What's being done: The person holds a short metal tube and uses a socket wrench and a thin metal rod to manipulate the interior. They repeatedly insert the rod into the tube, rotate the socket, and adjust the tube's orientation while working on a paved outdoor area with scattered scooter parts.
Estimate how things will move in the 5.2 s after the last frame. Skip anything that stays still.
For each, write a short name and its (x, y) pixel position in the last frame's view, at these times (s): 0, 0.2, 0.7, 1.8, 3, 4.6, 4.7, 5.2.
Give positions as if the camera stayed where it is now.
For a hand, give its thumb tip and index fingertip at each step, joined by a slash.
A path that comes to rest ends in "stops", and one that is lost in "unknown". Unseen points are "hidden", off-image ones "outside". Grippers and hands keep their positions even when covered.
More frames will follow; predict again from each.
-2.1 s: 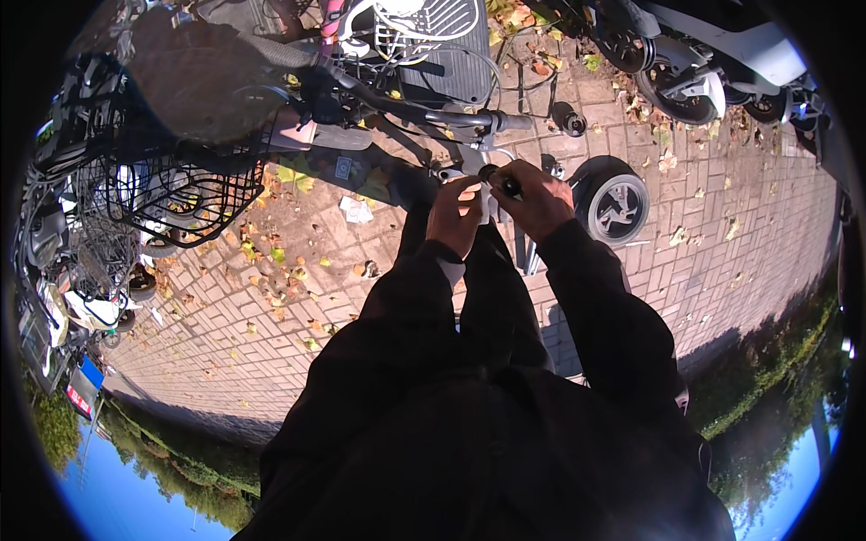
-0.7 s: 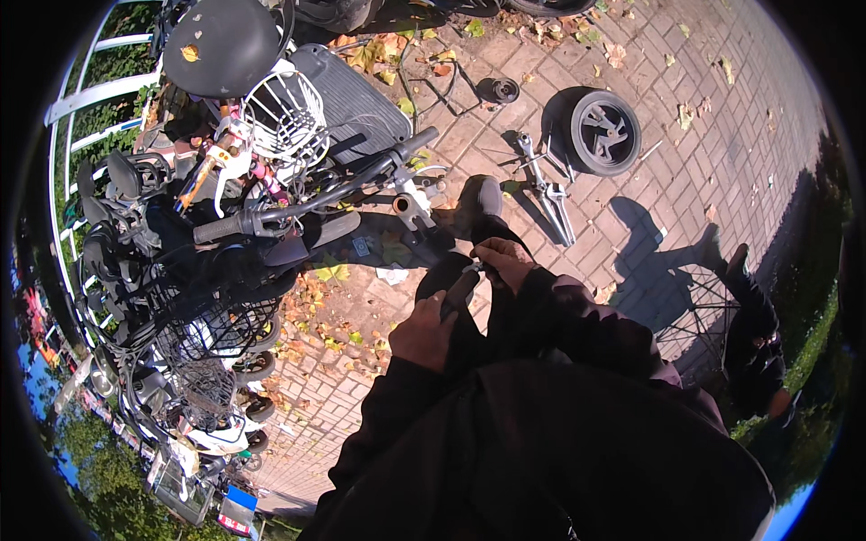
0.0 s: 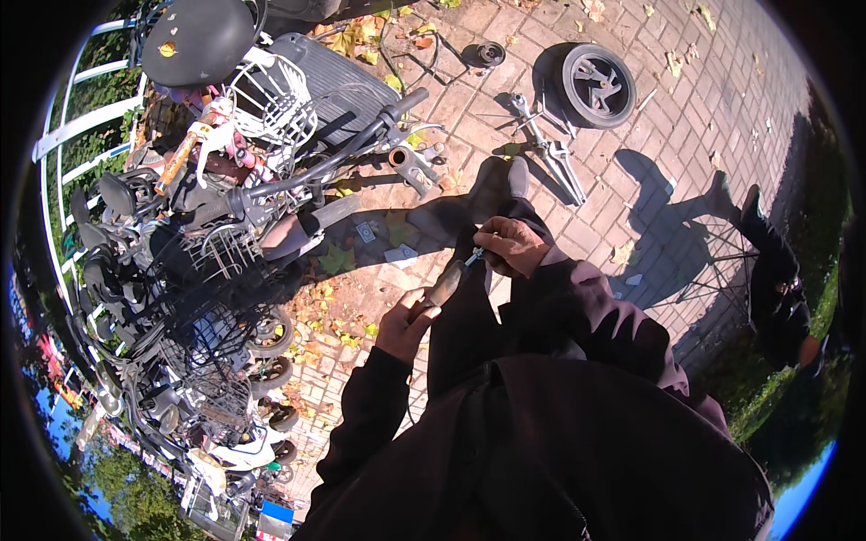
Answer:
short rusty metal tube: (441, 288) (456, 295) (543, 284) (535, 262) (558, 244) (565, 248) stops
long silver bolt: (472, 258) (487, 269) (578, 256) (557, 237) (581, 223) (582, 241) stops
left hand: (435, 310)/(430, 290) (448, 321)/(437, 301) (539, 304)/(529, 294) (532, 277)/(523, 266) (567, 249)/(560, 238) (576, 250)/(568, 240) stops
right hand: (473, 236)/(479, 245) (489, 251)/(504, 268) (586, 238)/(583, 257) (558, 215)/(562, 237) (584, 211)/(586, 226) (586, 247)/(583, 238) (588, 247)/(586, 237) (592, 249)/(590, 239)

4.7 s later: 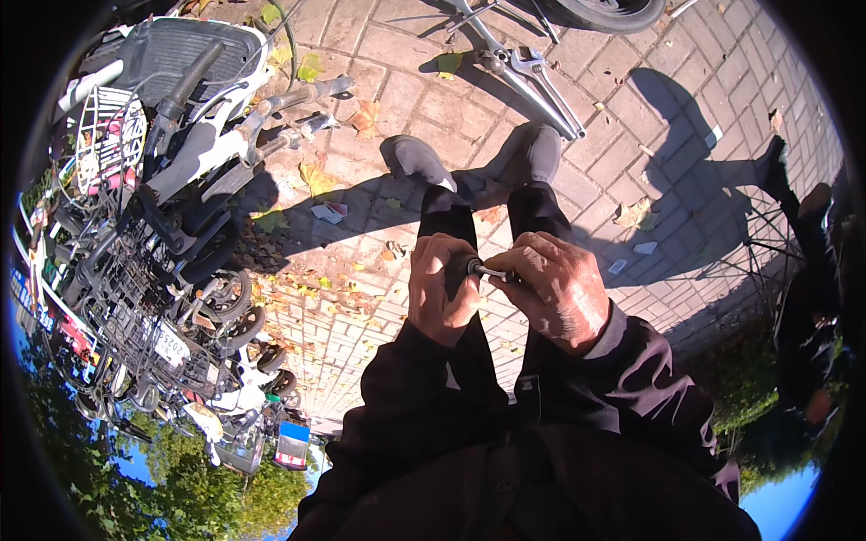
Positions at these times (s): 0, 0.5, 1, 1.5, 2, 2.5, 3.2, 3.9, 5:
short rusty metal tube: (460, 272) (465, 274) (474, 270) (472, 266) (474, 255) (484, 250) (534, 249) (514, 220) (445, 180)
long silver bolt: (492, 273) (496, 275) (506, 263) (499, 254) (501, 243) (529, 223) hidden hidden hidden
left hand: (479, 280)/(469, 256) (483, 283)/(475, 260) (494, 277)/(485, 252) (493, 276)/(483, 250) (483, 267)/(474, 237) (476, 273)/(469, 239) (539, 269)/(543, 232) (523, 235)/(518, 207) (449, 187)/(439, 171)
right hand: (498, 286)/(494, 266) (508, 291)/(503, 271) (513, 277)/(517, 260) (512, 257)/(521, 243) (515, 239)/(522, 230) (539, 200)/(543, 227) (503, 201)/(498, 227) (534, 178)/(485, 206) (500, 160)/(472, 181)

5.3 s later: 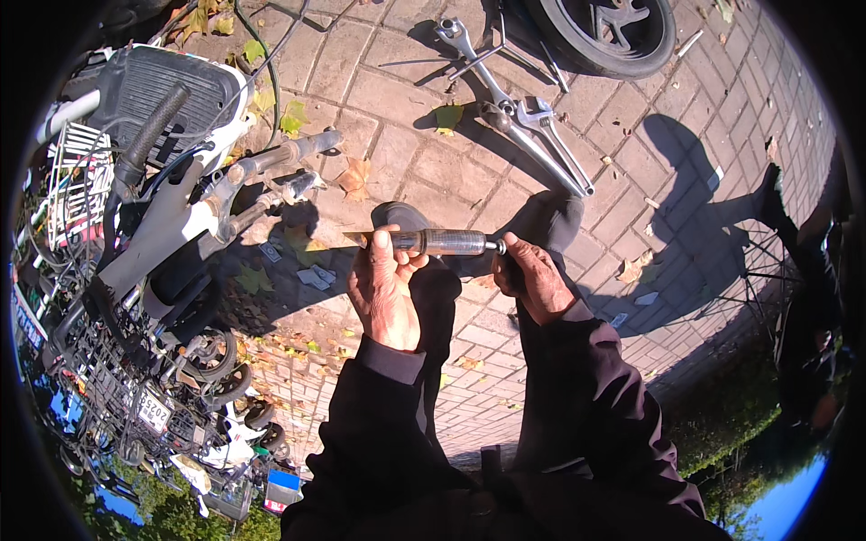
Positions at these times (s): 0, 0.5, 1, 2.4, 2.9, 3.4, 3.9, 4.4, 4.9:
short rusty metal tube: (426, 242) (401, 212) (385, 168) (364, 119) (375, 93) (377, 87) (326, 80) (281, 101) (225, 89)
long silver bolt: (494, 246) (450, 235) (426, 206) (412, 147) (424, 123) (426, 125) (391, 144) (359, 151) (326, 111)
Y-shaped socket wrench: (503, 46) (503, 46) (503, 46) (503, 46) (503, 46) (503, 46) (503, 46) (510, 43) (510, 152)
left hand: (377, 236)/(394, 234) (355, 192)/(386, 191) (359, 143)/(383, 148) (355, 98)/(371, 106) (343, 72)/(375, 80) (346, 66)/(382, 70) (304, 71)/(348, 70) (251, 95)/(287, 91) (185, 98)/(228, 74)
right hand: (511, 232)/(498, 266) (463, 232)/(478, 271) (432, 215)/(449, 242) (418, 153)/(422, 158) (432, 122)/(441, 156) (432, 138)/(438, 146) (465, 89)/(462, 79) (495, 41)/(500, 31) (481, 140)/(460, 126)

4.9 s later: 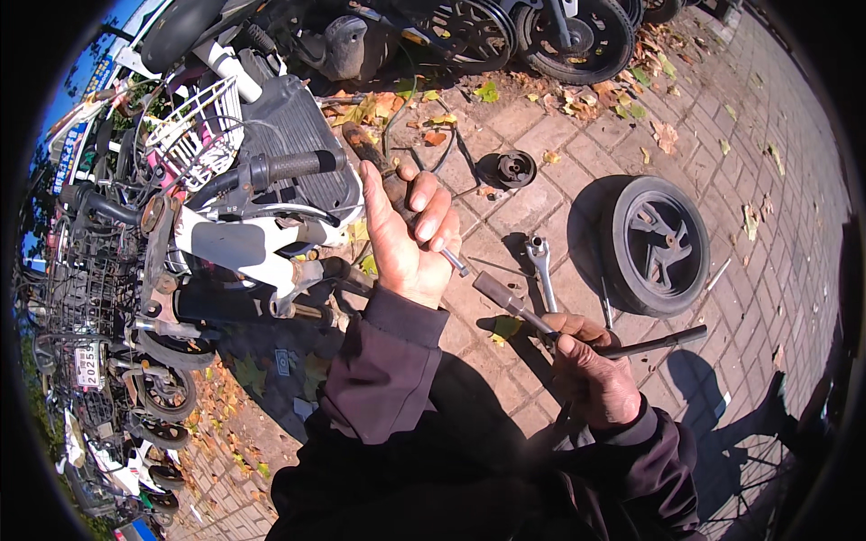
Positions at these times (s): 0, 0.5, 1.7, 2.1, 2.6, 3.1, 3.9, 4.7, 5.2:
short rusty metal tube: (394, 187) (395, 194) (420, 210) (430, 210) (414, 211) (405, 209) (374, 225) (361, 230) (374, 224)
long silver bolt: (455, 261) (465, 276) (474, 257) (479, 254) (473, 279) (474, 297) hidden (439, 309) (445, 277)
Y-shaped socket wrench: (579, 353) (569, 370) (569, 359) (574, 362) (569, 374) (556, 370) (535, 368) (550, 351) (554, 346)
left hand: (361, 164)/(405, 176) (359, 171)/(410, 187) (392, 189)/(433, 192) (407, 186)/(437, 193) (391, 195)/(430, 194) (375, 202)/(427, 206) (330, 227)/(413, 225) (323, 235)/(390, 223) (351, 216)/(389, 204)
right hand: (566, 335)/(545, 323) (559, 350)/(528, 339) (549, 341)/(548, 312) (548, 352)/(556, 319) (558, 356)/(533, 344) (547, 360)/(529, 341) (507, 361)/(517, 331) (528, 341)/(537, 327) (535, 341)/(543, 324)

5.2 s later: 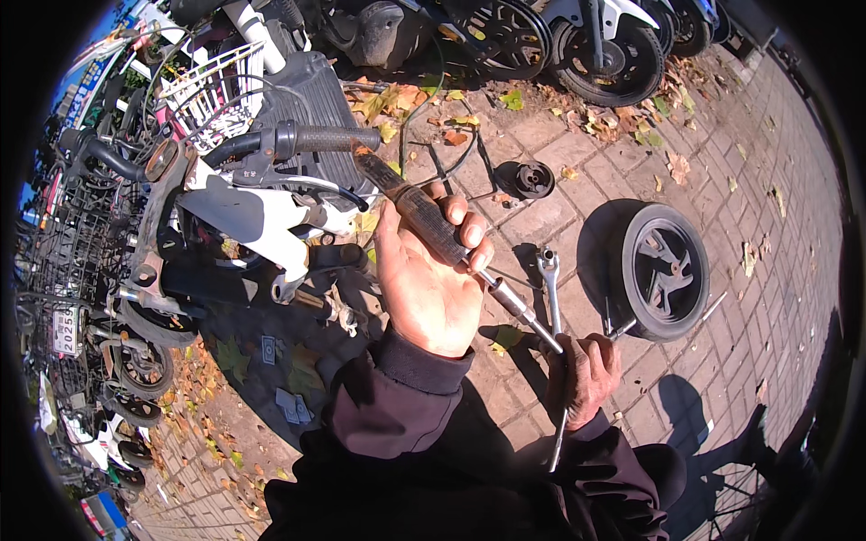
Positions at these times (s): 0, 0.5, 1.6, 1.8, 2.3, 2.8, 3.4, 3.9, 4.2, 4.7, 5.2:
short rusty metal tube: (417, 212) (434, 211) (441, 220) (437, 229) (438, 212) (442, 216) (456, 226) (472, 250) (495, 269) (506, 272) (503, 268)
long silver bolt: (487, 279) (484, 258) (473, 265) (464, 278) (471, 260) (472, 270) (487, 272) hidden hidden hidden hidden
Y-shaped socket wrench: (572, 360) (576, 374) (591, 392) (586, 399) (593, 396) (596, 396) (592, 394) (590, 399) (580, 394) stops
left hand: (391, 199)/(436, 193) (415, 186)/(437, 188) (436, 192)/(453, 202) (433, 191)/(454, 211) (431, 195)/(453, 189) (445, 195)/(449, 198) (457, 203)/(465, 207) (479, 228)/(487, 238) (501, 240)/(507, 257) (508, 246)/(519, 264) (517, 249)/(522, 271)
right hand: (550, 353)/(563, 337) (549, 360)/(563, 345) (570, 388)/(589, 390) (566, 394)/(587, 395) (571, 390)/(588, 392) (574, 391)/(591, 396) (571, 387)/(589, 395) (565, 393)/(588, 400) (562, 385)/(581, 392) (557, 378)/(569, 378) (583, 360)/(556, 392)

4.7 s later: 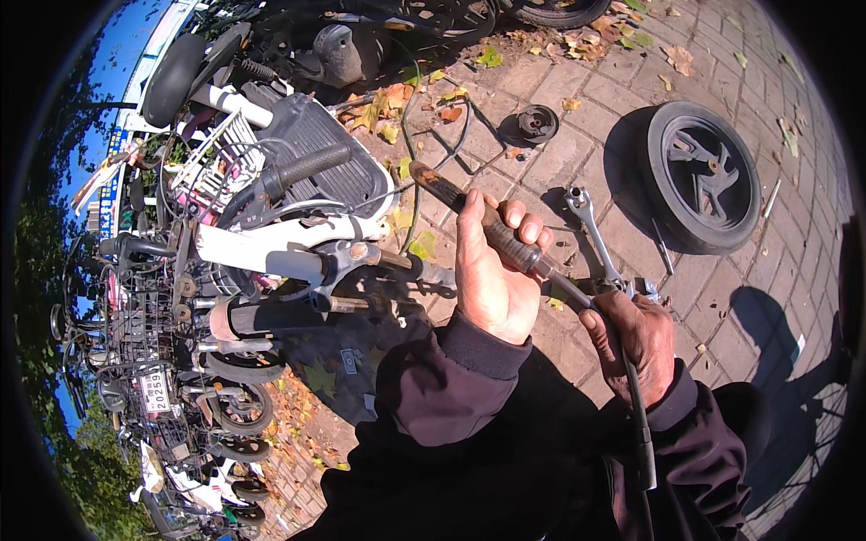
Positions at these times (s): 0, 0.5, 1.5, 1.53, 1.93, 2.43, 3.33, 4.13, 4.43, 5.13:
short rusty metal tube: (482, 220) (460, 217) (458, 221) (458, 216) (560, 274) (545, 357) (580, 383) (443, 220) (478, 234) (491, 231)
Y-shaped socket wrench: (613, 322) (611, 326) (612, 304) (617, 305) (630, 285) (602, 288) (588, 291) (603, 305) (606, 306) (620, 322)
left hand: (472, 194)/(493, 208) (465, 194)/(483, 213) (462, 204)/(502, 225) (457, 211)/(504, 224) (599, 278)/(581, 278) (612, 324)/(572, 336) (629, 345)/(596, 355) (426, 170)/(426, 209) (451, 179)/(471, 209) (475, 188)/(485, 206)
right hand: (580, 318)/(598, 315) (604, 291)/(582, 334) (584, 303)/(592, 286) (581, 305)/(590, 280) (633, 249)/(579, 246) (549, 321)/(546, 295) (560, 264)/(551, 295) (554, 287)/(568, 314) (574, 305)/(591, 295) (584, 320)/(609, 314)

